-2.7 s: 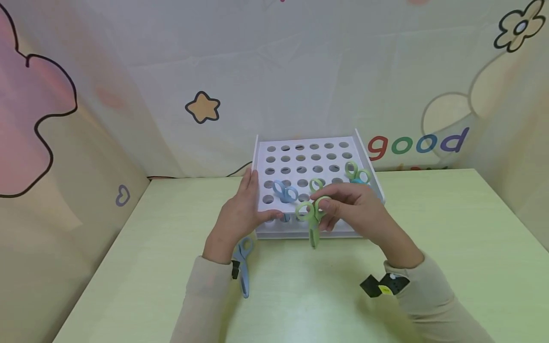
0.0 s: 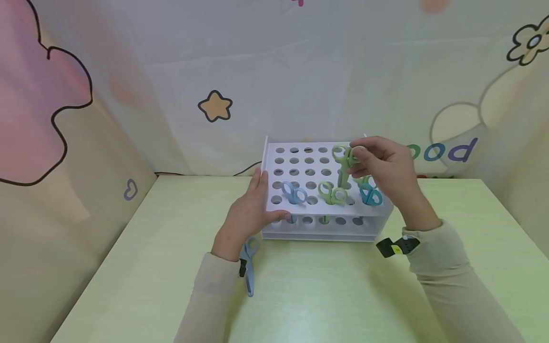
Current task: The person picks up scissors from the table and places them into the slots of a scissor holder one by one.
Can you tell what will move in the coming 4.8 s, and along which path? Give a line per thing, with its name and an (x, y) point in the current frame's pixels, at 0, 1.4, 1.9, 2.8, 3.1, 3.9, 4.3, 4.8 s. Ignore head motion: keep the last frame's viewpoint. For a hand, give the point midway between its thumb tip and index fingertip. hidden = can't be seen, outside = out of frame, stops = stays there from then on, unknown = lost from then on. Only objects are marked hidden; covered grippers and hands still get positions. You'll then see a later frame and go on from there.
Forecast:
light green scissors: (346, 163) (335, 167) (331, 172) (330, 181) stops
right hand: (349, 150) (338, 156) (334, 165) (333, 176) (332, 180) (331, 179) (334, 173) (347, 157)

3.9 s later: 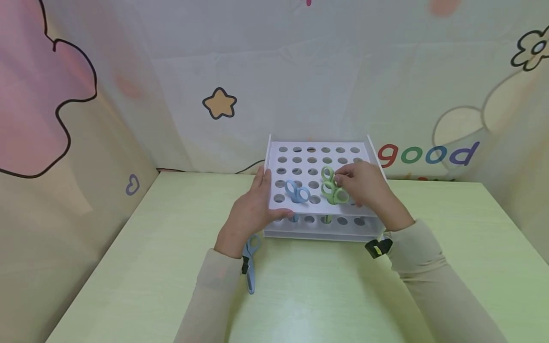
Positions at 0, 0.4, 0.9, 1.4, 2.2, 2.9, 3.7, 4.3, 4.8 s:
right hand: (334, 179) (337, 173) (351, 157) (366, 155) (377, 171) (372, 188) (369, 192) stops

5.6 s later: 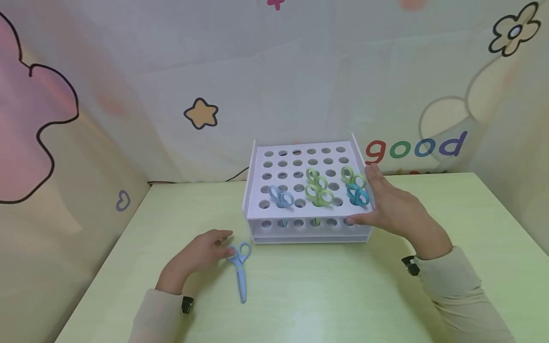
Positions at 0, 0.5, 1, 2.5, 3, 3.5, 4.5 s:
light blue scissors: (239, 267) (239, 267) (240, 267) (240, 245) (238, 233) (231, 234) (233, 239)
left hand: (240, 236) (237, 246) (239, 249) (231, 235) (235, 221) (231, 208) (238, 216)

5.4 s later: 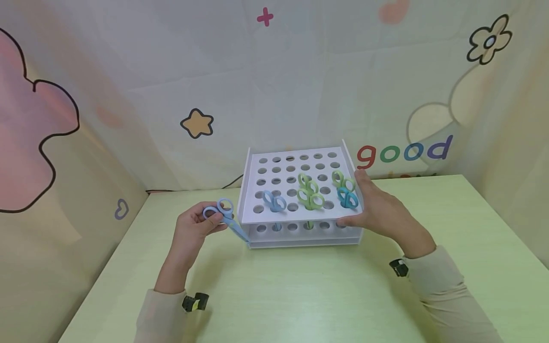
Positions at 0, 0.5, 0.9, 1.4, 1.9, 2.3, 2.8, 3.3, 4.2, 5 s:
light blue scissors: (228, 220) (227, 213) (230, 210) (235, 208) (238, 199) (240, 188) (243, 175) (248, 169) (256, 164) (264, 169)
left hand: (230, 209) (227, 200) (231, 197) (236, 193) (236, 184) (237, 174) (239, 164) (244, 157) (254, 153) (261, 157)

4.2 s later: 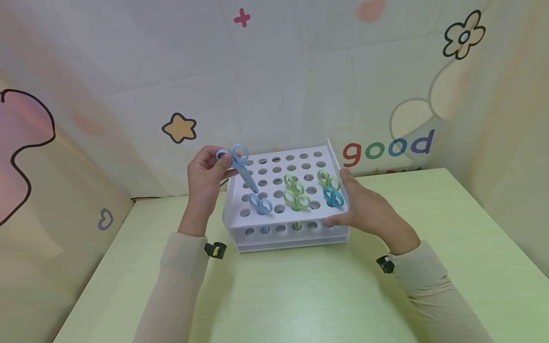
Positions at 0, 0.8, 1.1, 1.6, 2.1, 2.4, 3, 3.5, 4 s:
light blue scissors: (240, 167) (249, 172) (250, 176) (253, 183) (256, 186) (259, 189) (260, 192) stops
left hand: (237, 156) (246, 160) (248, 164) (249, 170) (254, 176) (257, 180) (260, 185) (261, 187) (261, 190)

